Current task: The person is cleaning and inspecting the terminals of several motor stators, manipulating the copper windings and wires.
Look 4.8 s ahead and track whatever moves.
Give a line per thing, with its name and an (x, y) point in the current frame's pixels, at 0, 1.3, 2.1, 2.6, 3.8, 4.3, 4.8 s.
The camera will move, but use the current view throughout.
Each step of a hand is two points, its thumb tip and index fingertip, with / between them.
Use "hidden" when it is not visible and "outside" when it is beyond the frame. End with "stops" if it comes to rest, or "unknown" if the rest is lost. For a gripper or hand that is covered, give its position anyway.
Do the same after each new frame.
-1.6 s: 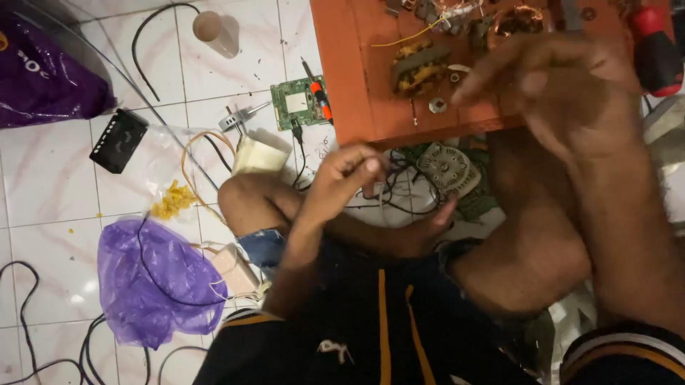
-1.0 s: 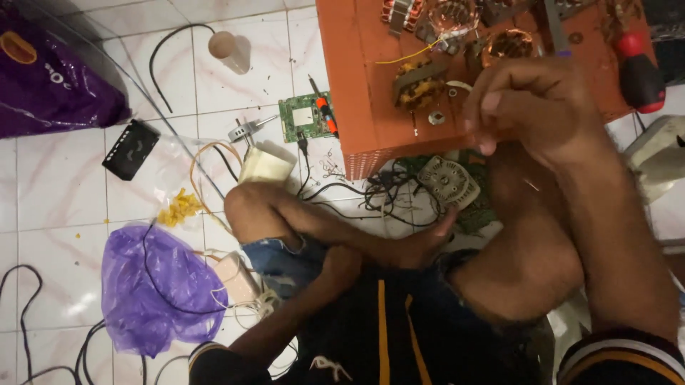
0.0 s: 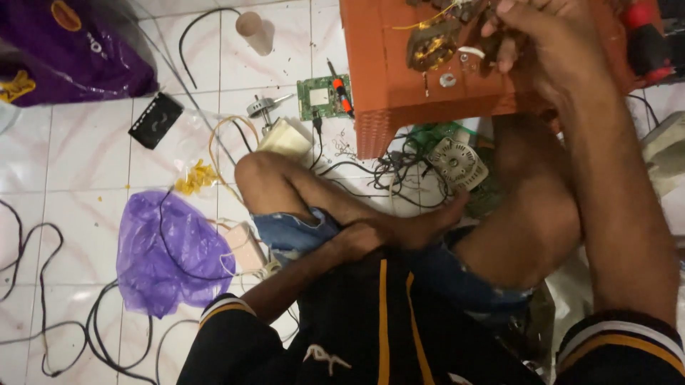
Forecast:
left hand: (380, 243)/(389, 243) (399, 229)/(395, 223) (329, 124)/(333, 110) (328, 108)/(317, 119) (334, 106)/(327, 122) (318, 98)/(321, 116) (321, 10)/(303, 29)
right hand: (501, 10)/(496, 16) (484, 66)/(485, 66) outside outside outside unknown

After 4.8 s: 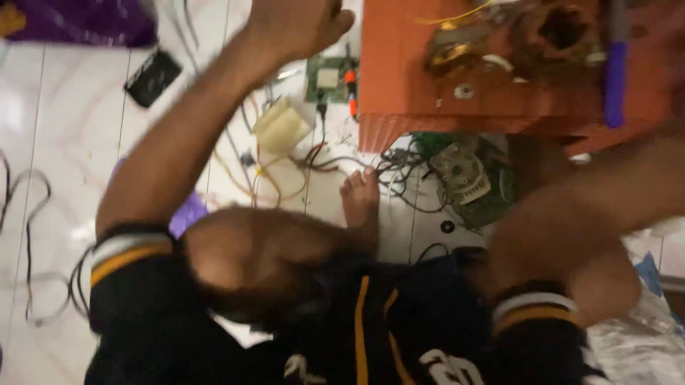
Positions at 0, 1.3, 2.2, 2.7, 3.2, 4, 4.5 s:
thin copper wire strand: hidden (411, 63) (397, 62) (389, 61) (434, 120) (462, 127) (455, 107)
left hand: (347, 23)/(323, 39) (413, 43)/(414, 53) (400, 34)/(391, 37) (390, 28)/(386, 30) (440, 91)/(441, 100) (439, 122)/(451, 104) (426, 75)/(437, 58)

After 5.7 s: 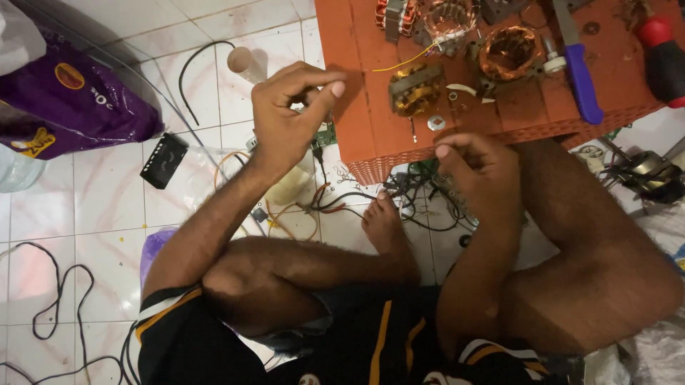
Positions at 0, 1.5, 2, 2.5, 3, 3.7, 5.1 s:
thin copper wire strand: (391, 118) (384, 143) (399, 164) (402, 133) (407, 129) (411, 126) (410, 105)
left hand: (340, 90)/(342, 81) (359, 108)/(363, 115) (398, 166)/(399, 161) (372, 108)/(372, 113) (377, 101)/(378, 98) (385, 101)/(384, 101) (402, 101)/(392, 97)
right hand: (442, 155)/(441, 143) (407, 170)/(403, 169) (403, 178)/(400, 175) (433, 161)/(428, 158) (437, 156)/(433, 155) (437, 148)/(433, 145) (422, 111)/(416, 108)

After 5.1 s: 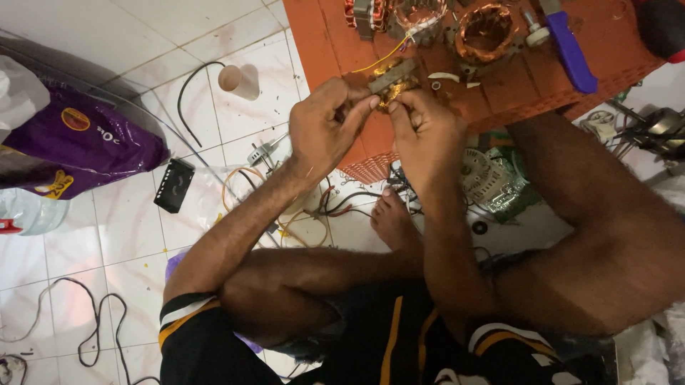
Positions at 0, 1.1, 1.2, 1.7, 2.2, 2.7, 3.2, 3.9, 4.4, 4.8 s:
thin copper wire strand: (384, 104) (398, 125) (399, 127) (402, 135) hidden hidden hidden hidden hidden hidden
left hand: (375, 100)/(366, 99) (372, 110)/(375, 101) (376, 113)/(379, 103) (378, 117)/(384, 107) (379, 119)/(386, 110) (380, 123)/(389, 113) (382, 129)/(393, 118) (382, 124)/(392, 117) (382, 118)/(392, 115) (383, 119)/(395, 117)
right hand: (398, 108)/(391, 105) (423, 144)/(421, 134) (424, 149)/(422, 139) (432, 157)/(425, 149) (437, 170)/(431, 167) (432, 187)/(427, 183) (439, 189)/(434, 175) (440, 184)/(435, 182) (440, 195)/(437, 191) (426, 200)/(421, 196)

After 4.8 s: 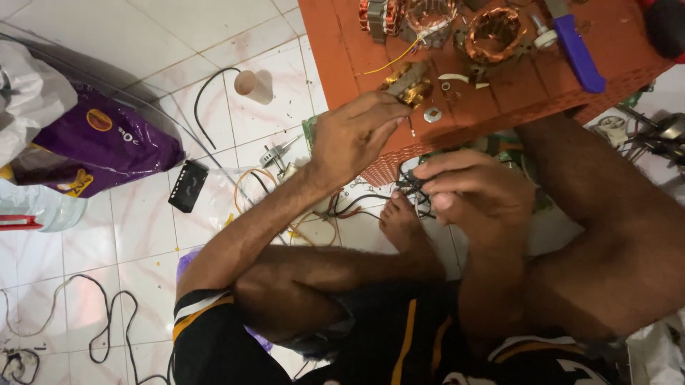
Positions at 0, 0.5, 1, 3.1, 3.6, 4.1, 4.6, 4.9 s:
small stator with yellow-gold windings: (407, 84) (410, 85) (409, 100) hidden (409, 85) (413, 74) (420, 70) (422, 72)
left hand: (396, 114)/(407, 113) (401, 117)/(406, 115) (400, 111)/(404, 103) (418, 121)/(423, 114) (401, 105)/(400, 98) (406, 97)/(410, 95) (414, 99)/(418, 97) (414, 96)/(415, 97)
right hand: (437, 193)/(432, 189) (489, 185)/(482, 169) (488, 180)/(488, 173) (490, 200)/(486, 185) (485, 204)/(483, 193) (433, 198)/(418, 193) (355, 168)/(347, 166) (329, 163)/(321, 164)

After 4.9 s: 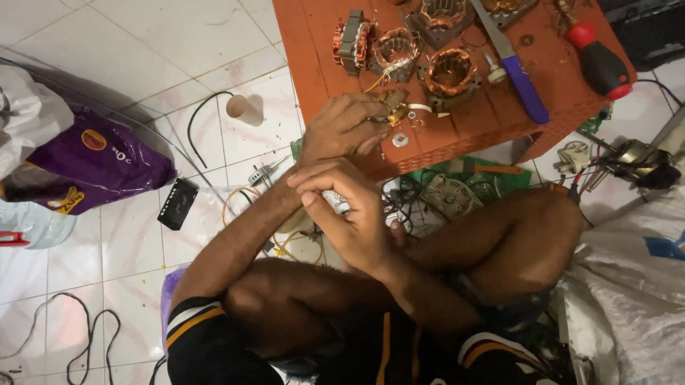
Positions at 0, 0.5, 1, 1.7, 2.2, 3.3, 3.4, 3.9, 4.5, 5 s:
small stator with yellow-gold windings: (392, 107) (391, 108) (390, 108) (384, 106) (382, 104) (375, 109) stops
left hand: (386, 129)/(387, 129) (382, 140)/(388, 135) (389, 138)/(389, 131) (394, 143)/(396, 132) (392, 146)/(391, 133) (390, 135)/(388, 129) (390, 133)/(387, 128) (384, 135)/(387, 130) (371, 150)/(373, 145) (363, 140)/(365, 136)
right hand: (302, 193)/(295, 193) (309, 178)/(302, 176) (313, 185)/(307, 183) (338, 187)/(334, 188) (368, 180)/(360, 177) (384, 140)/(393, 136) (389, 139)/(392, 134) (391, 137)/(388, 131) (391, 128)/(388, 128) (396, 135)/(393, 135)

